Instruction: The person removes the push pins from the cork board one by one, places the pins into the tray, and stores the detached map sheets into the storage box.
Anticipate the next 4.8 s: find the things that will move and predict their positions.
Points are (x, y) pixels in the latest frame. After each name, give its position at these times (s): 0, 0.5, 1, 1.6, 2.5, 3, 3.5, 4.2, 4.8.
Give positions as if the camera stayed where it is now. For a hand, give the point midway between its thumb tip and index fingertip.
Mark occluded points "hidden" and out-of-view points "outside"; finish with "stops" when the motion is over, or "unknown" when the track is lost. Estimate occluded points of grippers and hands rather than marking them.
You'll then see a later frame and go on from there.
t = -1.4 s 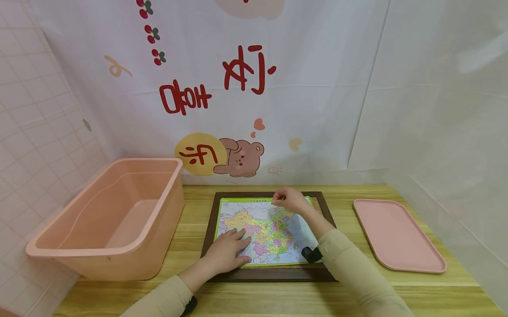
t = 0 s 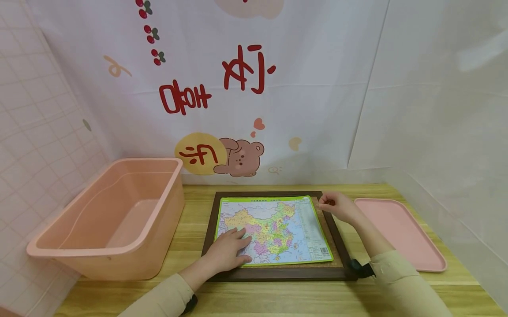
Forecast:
small metal push pin: (317, 205) (339, 209) (357, 211) (377, 214) (387, 224) (387, 227) stops
right hand: (322, 207) (343, 210) (361, 213) (382, 217) (393, 225) unknown

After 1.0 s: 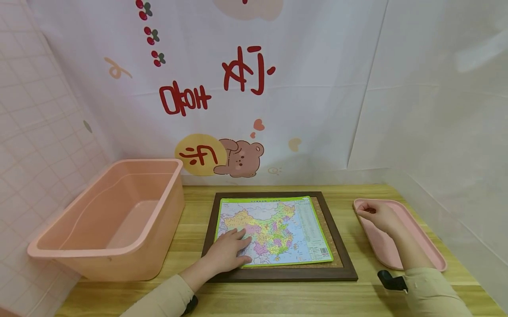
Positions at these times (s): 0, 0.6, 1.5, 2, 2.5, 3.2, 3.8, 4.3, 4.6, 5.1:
small metal push pin: (356, 211) (376, 215) (387, 224) (387, 227) stops
right hand: (361, 214) (382, 217) (393, 226) unknown

